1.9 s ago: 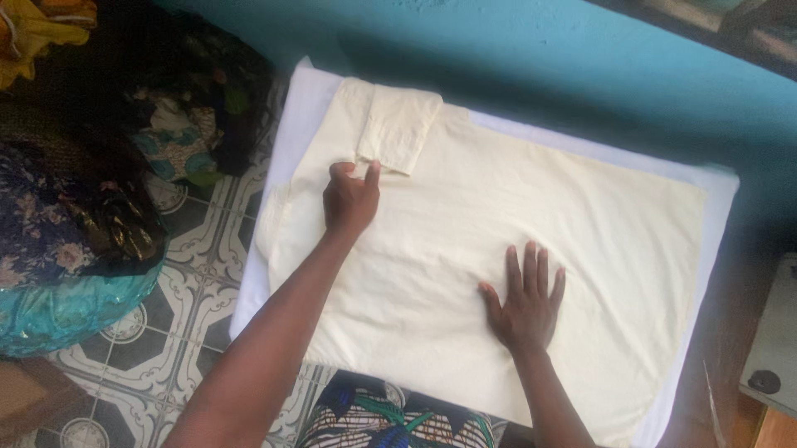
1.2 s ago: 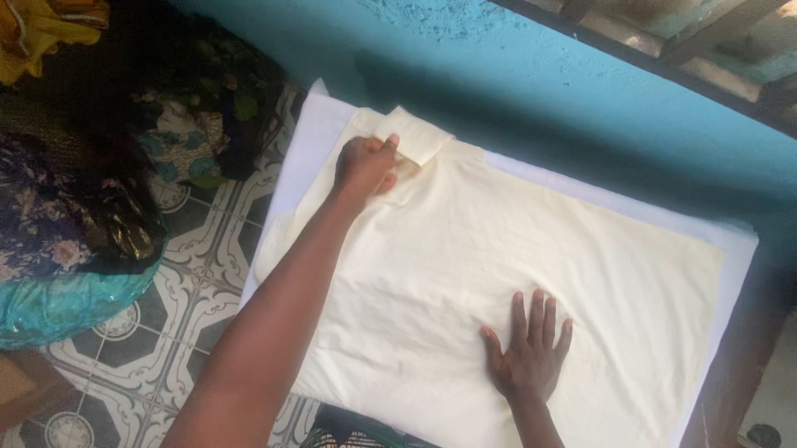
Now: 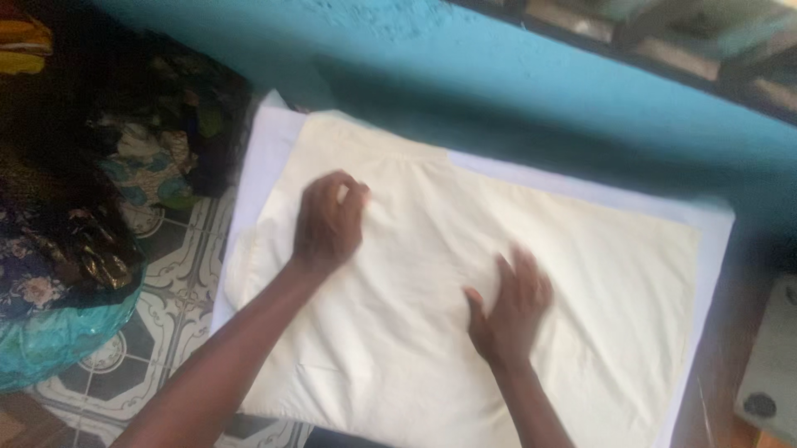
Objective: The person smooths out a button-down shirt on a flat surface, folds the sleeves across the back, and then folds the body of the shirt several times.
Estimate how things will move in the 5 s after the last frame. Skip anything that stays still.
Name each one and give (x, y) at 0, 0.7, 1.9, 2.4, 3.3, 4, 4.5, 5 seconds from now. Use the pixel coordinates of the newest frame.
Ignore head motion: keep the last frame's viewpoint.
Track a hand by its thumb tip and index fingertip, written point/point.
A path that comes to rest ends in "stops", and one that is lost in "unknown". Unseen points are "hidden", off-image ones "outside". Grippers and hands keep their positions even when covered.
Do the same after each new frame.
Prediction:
cream button-down shirt: (461, 302) (460, 329) (470, 333) (468, 327) (459, 319) (458, 316) (464, 315) (466, 326)
left hand: (362, 199)/(358, 190) (461, 241)/(467, 200) (476, 248)/(478, 197) (443, 255)/(439, 201) (294, 153)/(282, 143) (340, 165)/(325, 120) (262, 186)/(241, 164) (261, 385)/(252, 385)
right hand: (463, 289)/(496, 256) (681, 259)/(690, 240) (505, 300)/(541, 257) (645, 241)/(683, 212) (644, 240)/(685, 211) (643, 241)/(683, 213) (642, 264)/(697, 241) outside

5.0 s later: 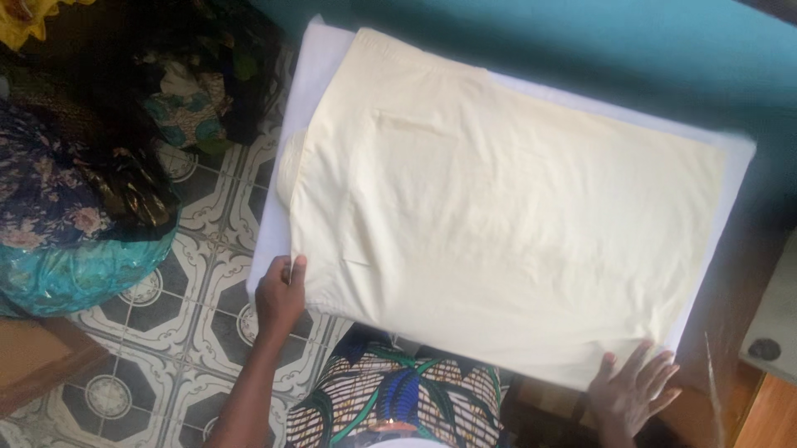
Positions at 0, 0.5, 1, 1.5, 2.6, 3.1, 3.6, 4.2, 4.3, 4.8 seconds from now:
cream button-down shirt: (488, 218) (512, 222) (491, 218) (494, 215) (498, 221) (501, 223) (486, 211) (505, 216) stops
left hand: (301, 256)/(291, 262) (305, 261)/(296, 261) (317, 254)/(287, 249) (301, 268)/(287, 285) (396, 281)/(381, 264) (395, 282)/(380, 267) (393, 279)/(378, 263) (395, 280)/(381, 265) stops
right hand: (606, 351)/(650, 338) (647, 373)/(679, 388) (633, 374)/(638, 391) (632, 393)/(640, 394) (623, 332)/(624, 335) (686, 299)/(695, 307) (737, 306)/(743, 306) (631, 282)/(654, 289) (639, 289)/(645, 298) (516, 300)/(552, 267)

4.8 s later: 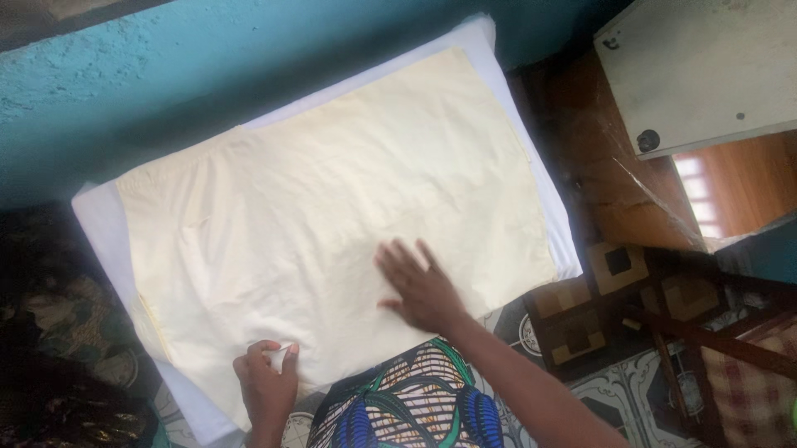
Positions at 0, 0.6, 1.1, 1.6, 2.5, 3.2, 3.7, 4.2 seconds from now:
cream button-down shirt: (339, 230) (344, 231) (346, 233) (338, 229) (339, 233) (345, 234) (322, 231) (318, 214)
left hand: (294, 351)/(274, 346) (295, 345)/(275, 342) (299, 331)/(286, 328) (278, 313)/(253, 283) (227, 412)/(214, 416) (247, 420)/(260, 421) (169, 390)/(195, 381) (213, 387)/(205, 389)
right hand: (391, 290)/(395, 245) (427, 274)/(440, 231) (483, 202)/(515, 173) (481, 204)/(501, 168) (548, 265)/(571, 258) (543, 278)/(565, 271) (535, 234)/(539, 231) (474, 258)/(488, 259)

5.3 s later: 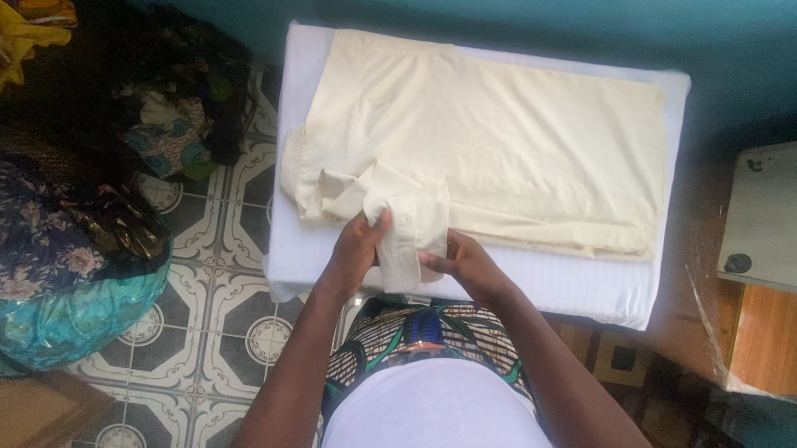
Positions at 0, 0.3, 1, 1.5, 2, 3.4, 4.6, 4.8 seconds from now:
cream button-down shirt: (479, 156) (480, 151) (483, 162) (502, 166) (528, 177) (523, 160) (520, 180) (524, 179)
left hand: (390, 214)/(401, 212) (417, 256)/(414, 248) (429, 253)/(422, 256) (459, 255)/(449, 259) (478, 253)/(470, 265) (473, 259)/(444, 258) (473, 243)/(465, 238) (474, 242)/(470, 238)
right hand: (426, 250)/(415, 238) (434, 258)/(432, 247) (441, 259)/(444, 254) (470, 256)/(468, 250) (489, 258)/(487, 252) (478, 251)/(471, 252) (478, 238)/(473, 232) (478, 238)/(479, 232)

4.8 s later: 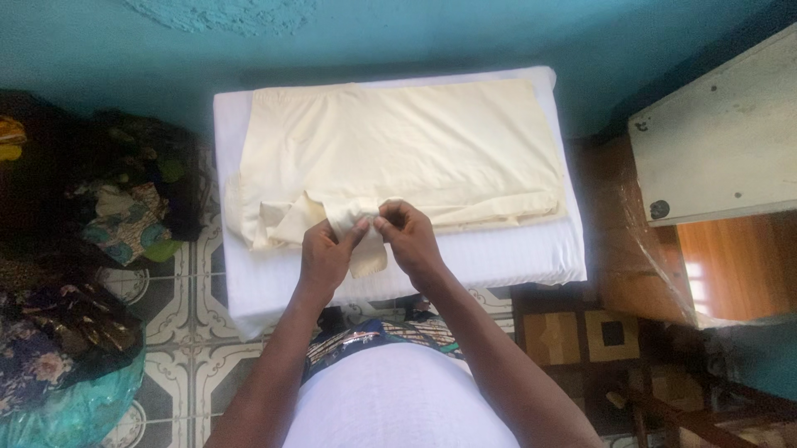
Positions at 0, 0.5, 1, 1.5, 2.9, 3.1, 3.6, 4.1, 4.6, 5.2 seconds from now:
left hand: (366, 221)/(368, 221) (369, 220)/(364, 232) (362, 220)/(363, 232) (351, 226)/(355, 216) (366, 247)/(363, 237) (362, 246)/(363, 235) (362, 245)/(361, 236) (363, 243)/(361, 227) (364, 241)/(361, 225) (368, 243)/(366, 232)
right hand: (376, 220)/(378, 216) (378, 219)/(391, 208) (376, 220)/(387, 212) (363, 247)/(363, 238) (375, 242)/(385, 230) (376, 243)/(386, 229) (378, 234)/(386, 226) (375, 236)/(383, 229) (377, 233)/(384, 227) (377, 237)/(390, 220)

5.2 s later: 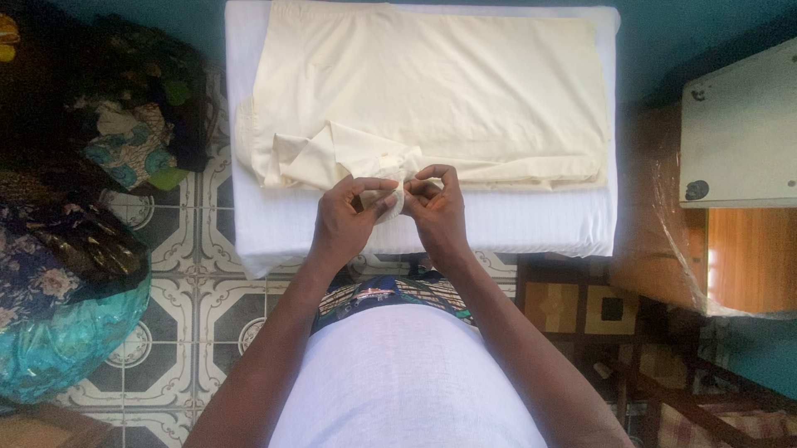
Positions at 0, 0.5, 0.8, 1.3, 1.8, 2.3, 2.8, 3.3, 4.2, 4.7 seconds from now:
left hand: (393, 200)/(392, 186) (392, 202)/(397, 181) (394, 205)/(392, 184) (388, 197)/(377, 185) (369, 230)/(339, 206) (335, 212)/(339, 213) (316, 50)/(311, 49) (299, 166)/(285, 159) (254, 172)/(246, 181) (264, 190)/(257, 197)
right hand: (402, 193)/(418, 176) (407, 189)/(424, 177) (407, 191)/(425, 182) (400, 198)/(410, 192) (397, 238)/(399, 236) (484, 206)/(490, 201) (532, 175)/(543, 151) (549, 145)/(547, 145) (595, 176)/(622, 168) (578, 182)/(580, 187)

